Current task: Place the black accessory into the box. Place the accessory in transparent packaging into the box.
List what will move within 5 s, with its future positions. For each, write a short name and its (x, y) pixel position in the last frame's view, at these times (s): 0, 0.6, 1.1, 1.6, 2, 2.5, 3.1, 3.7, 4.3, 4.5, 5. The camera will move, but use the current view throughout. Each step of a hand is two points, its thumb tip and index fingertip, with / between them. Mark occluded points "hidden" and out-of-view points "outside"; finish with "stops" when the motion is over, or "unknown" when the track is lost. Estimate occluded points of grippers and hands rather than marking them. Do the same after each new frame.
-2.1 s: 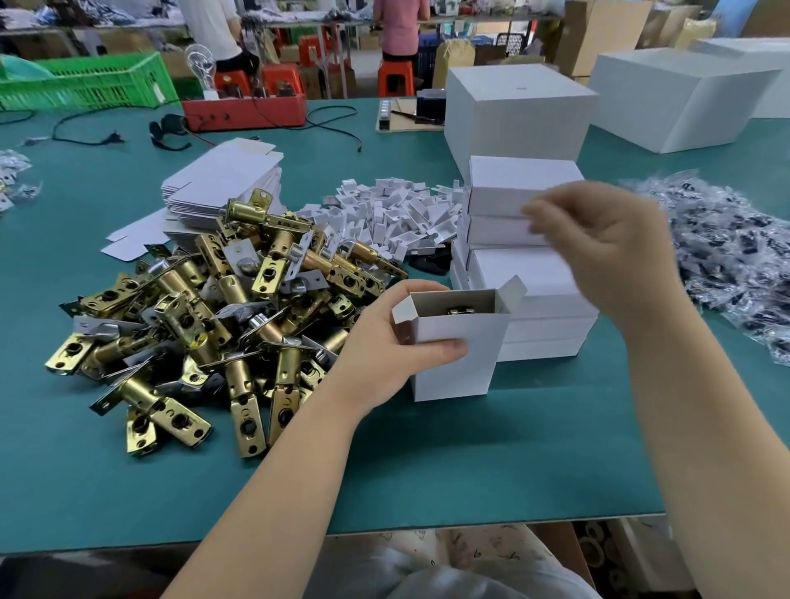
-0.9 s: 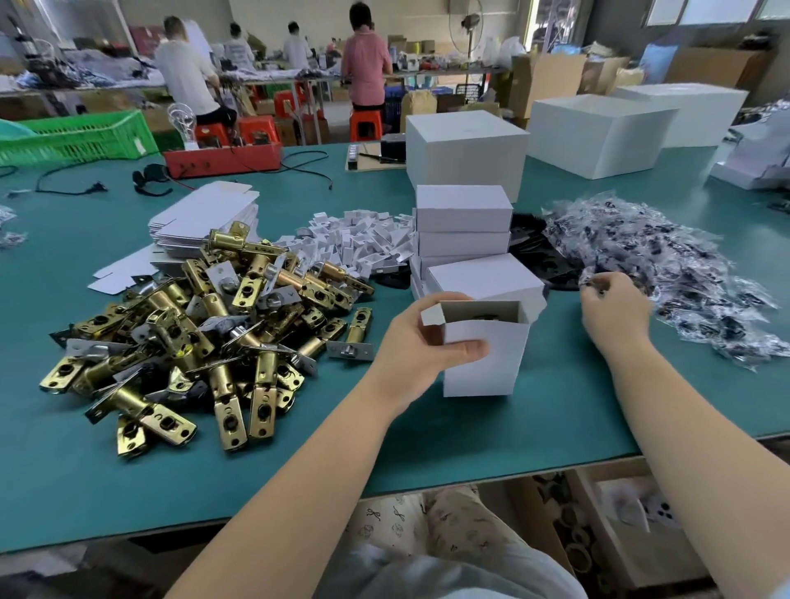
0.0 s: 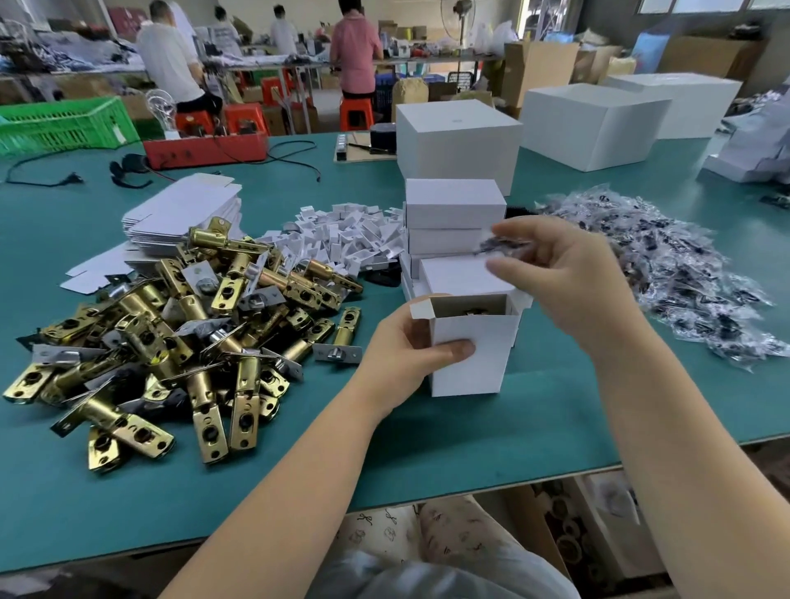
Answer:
small white cardboard box: (472, 345) (467, 347) (455, 348) (469, 344) (460, 342) (453, 346) (392, 327) (366, 327) (386, 326) stops
small clear accessory bag: (504, 247) (441, 304) hidden hidden hidden hidden hidden hidden hidden hidden hidden
left hand: (467, 351)/(462, 307) (470, 344)/(468, 309) (460, 345)/(462, 322) (459, 336)/(427, 283) (438, 325)/(410, 271) (423, 312)/(431, 301) (369, 276)/(366, 230) (332, 258)/(363, 262) (355, 280)/(363, 252) (364, 288)/(374, 261) (362, 291)/(377, 259)
right hand: (487, 256)/(488, 233) (448, 302)/(440, 296) (404, 340)/(403, 283) (502, 328)/(518, 296) (490, 337)/(493, 293) (487, 286)/(474, 303) (398, 262)/(412, 214) (376, 260)/(354, 260) (393, 280)/(380, 256) (408, 285)/(379, 253) (399, 292)/(383, 250)

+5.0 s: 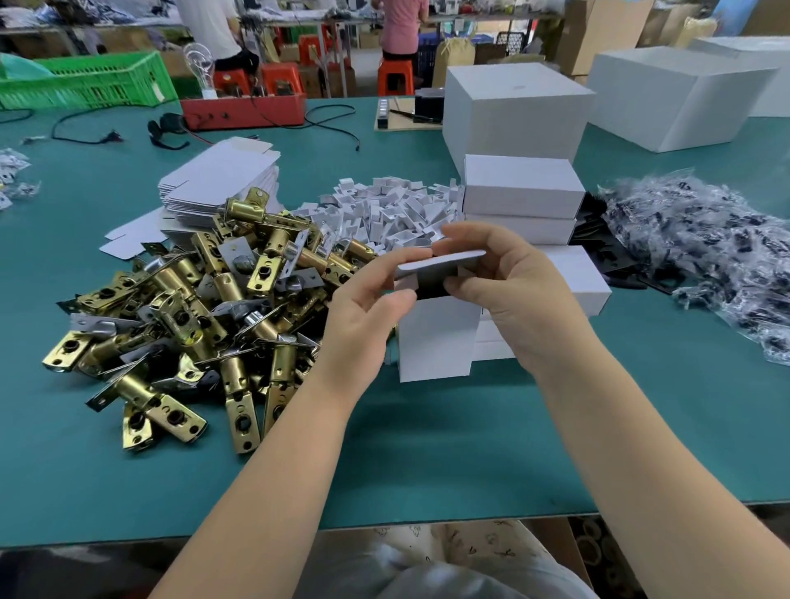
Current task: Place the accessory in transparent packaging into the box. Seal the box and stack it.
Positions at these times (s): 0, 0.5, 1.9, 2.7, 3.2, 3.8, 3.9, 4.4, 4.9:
small white cardboard box: (437, 329) (435, 330) (434, 331) (433, 335) (435, 341) (504, 261) (520, 259) (545, 264) (541, 266)
left hand: (414, 285)/(435, 251) (424, 286)/(435, 262) (405, 281)/(418, 253) (418, 296)/(431, 269) (443, 330)/(474, 271) (452, 248)/(476, 237) (469, 248)/(459, 220) (507, 263)/(474, 225) (523, 249)/(464, 222)
right hand: (452, 286)/(440, 239) (479, 291)/(442, 263) (454, 279)/(438, 261) (447, 314)/(440, 278) (457, 314)/(451, 278) (537, 277)/(583, 231) (566, 267)/(593, 224) (591, 256)/(598, 215) (598, 254)/(577, 222)

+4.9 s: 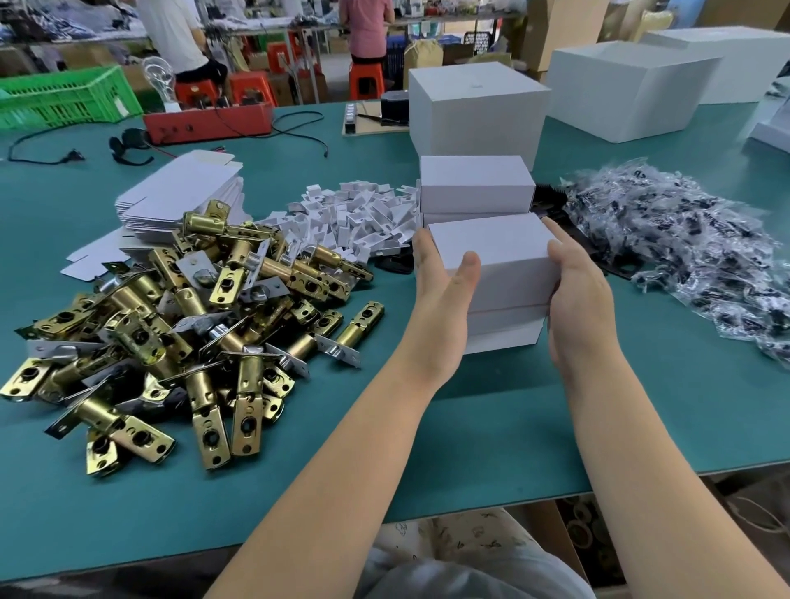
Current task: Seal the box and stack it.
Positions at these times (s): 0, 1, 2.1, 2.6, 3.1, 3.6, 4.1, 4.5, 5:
white folding cardboard box blank: (183, 184) (139, 192) (207, 161) (227, 84) (356, 274) (365, 275) (359, 277) (370, 309) (373, 358)
left hand: (474, 246)/(421, 223) (217, 181)/(211, 179) (156, 172)/(160, 169) (191, 120)/(186, 103) (339, 317)/(339, 280) (360, 352)/(355, 289) (363, 295)/(367, 292) (354, 324)/(370, 314) (346, 304)/(374, 318)
right hand: (550, 246)/(531, 215) (374, 411)/(364, 395) (376, 404)/(361, 388) (372, 395)/(347, 346) (393, 323)/(414, 252) (402, 337)/(418, 262) (411, 334)/(406, 258) (405, 320)/(406, 312) (400, 342)/(391, 366)

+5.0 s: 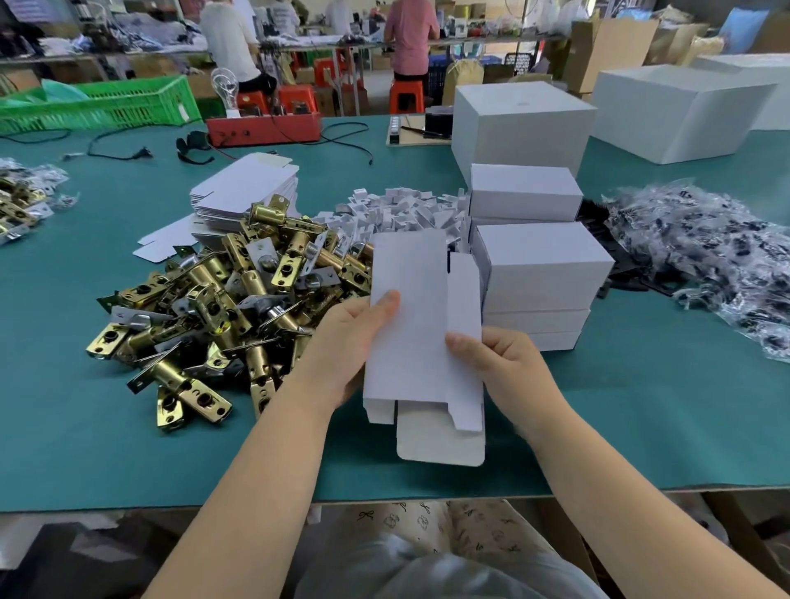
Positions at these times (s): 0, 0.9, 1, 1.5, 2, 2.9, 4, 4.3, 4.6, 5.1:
white folding cardboard box blank: (425, 340) (435, 348) (435, 350) (441, 363) (417, 371) (447, 330) (453, 418) (455, 415) (452, 417) (430, 405)
left hand: (399, 292)/(423, 307) (434, 322)/(414, 247) (430, 314)/(423, 249) (419, 307)/(440, 290) (411, 296)/(438, 303) (414, 291)/(429, 270) (419, 313)/(443, 300) (425, 320)/(445, 308) (427, 325)/(446, 310) (430, 302)/(439, 302)
right hand: (445, 331)/(435, 354) (466, 323)/(473, 273) (462, 326)/(460, 276) (462, 322)/(462, 290) (464, 329)/(449, 310) (460, 318)/(500, 257) (433, 339)/(465, 316) (438, 333)/(457, 294) (442, 330)/(447, 293) (472, 305)/(462, 305)

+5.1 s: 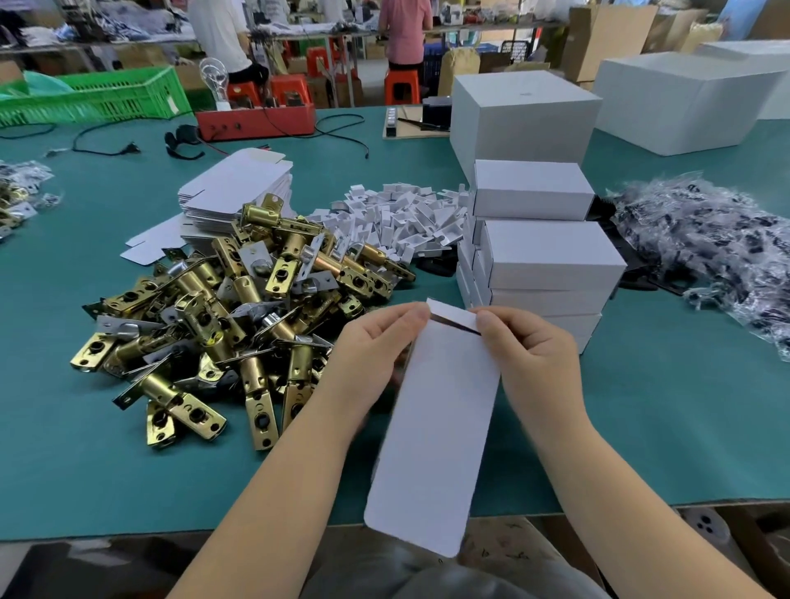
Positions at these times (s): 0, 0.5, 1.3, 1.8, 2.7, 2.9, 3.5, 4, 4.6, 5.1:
white folding cardboard box blank: (436, 420) (464, 308) (425, 259) (436, 261) (446, 275) (444, 276) (446, 264) (420, 303) (458, 348) (457, 347)
left hand: (435, 310)/(444, 308) (389, 320)/(383, 272) (450, 329)/(439, 292) (465, 336)/(451, 282) (468, 340)/(449, 281) (460, 331)/(454, 284) (431, 320)/(412, 261) (404, 301)/(406, 270) (434, 353)/(444, 268) (399, 307)/(408, 282)
right hand: (479, 312)/(469, 313) (563, 293)/(574, 297) (477, 329)/(493, 275) (490, 320)/(499, 278) (484, 328)/(496, 299) (475, 327)/(486, 279) (459, 343)/(502, 286) (420, 368)/(431, 323) (474, 339)/(506, 282) (510, 316)/(517, 292)

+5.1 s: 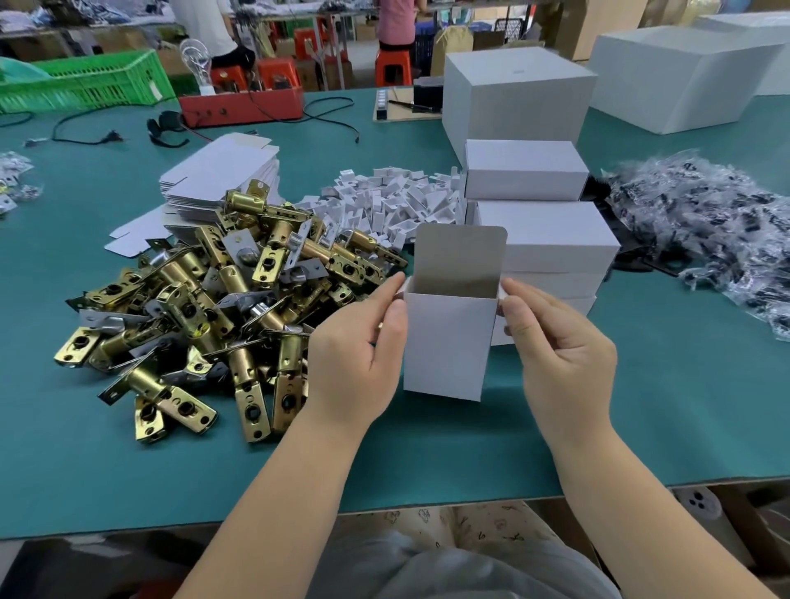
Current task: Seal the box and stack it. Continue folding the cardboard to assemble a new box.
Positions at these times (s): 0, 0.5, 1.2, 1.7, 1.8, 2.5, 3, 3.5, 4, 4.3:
white folding cardboard box blank: (449, 333) (445, 330) (440, 353) (432, 360) (434, 358) (452, 341) (472, 330) (466, 337) (453, 349) (460, 354)
brass door latch: hidden hidden hidden (377, 326) (377, 326) (377, 326) (399, 319) (385, 270) (468, 209) (462, 230)
left hand: (388, 293)/(398, 267) (411, 307)/(404, 277) (393, 314)/(397, 266) (415, 297)/(406, 284) (426, 302)/(408, 277) (393, 270)/(406, 264) (417, 296)/(387, 304) (401, 259)/(385, 263) (494, 196)/(458, 172) (481, 224)/(443, 194)
right hand: (503, 300)/(510, 276) (462, 329)/(486, 267) (432, 358)/(479, 262) (442, 340)/(456, 322) (444, 336)/(466, 301) (461, 326)/(486, 284) (489, 313)/(520, 274) (468, 318)/(502, 279) (457, 316)/(487, 273) (452, 315)/(488, 269)

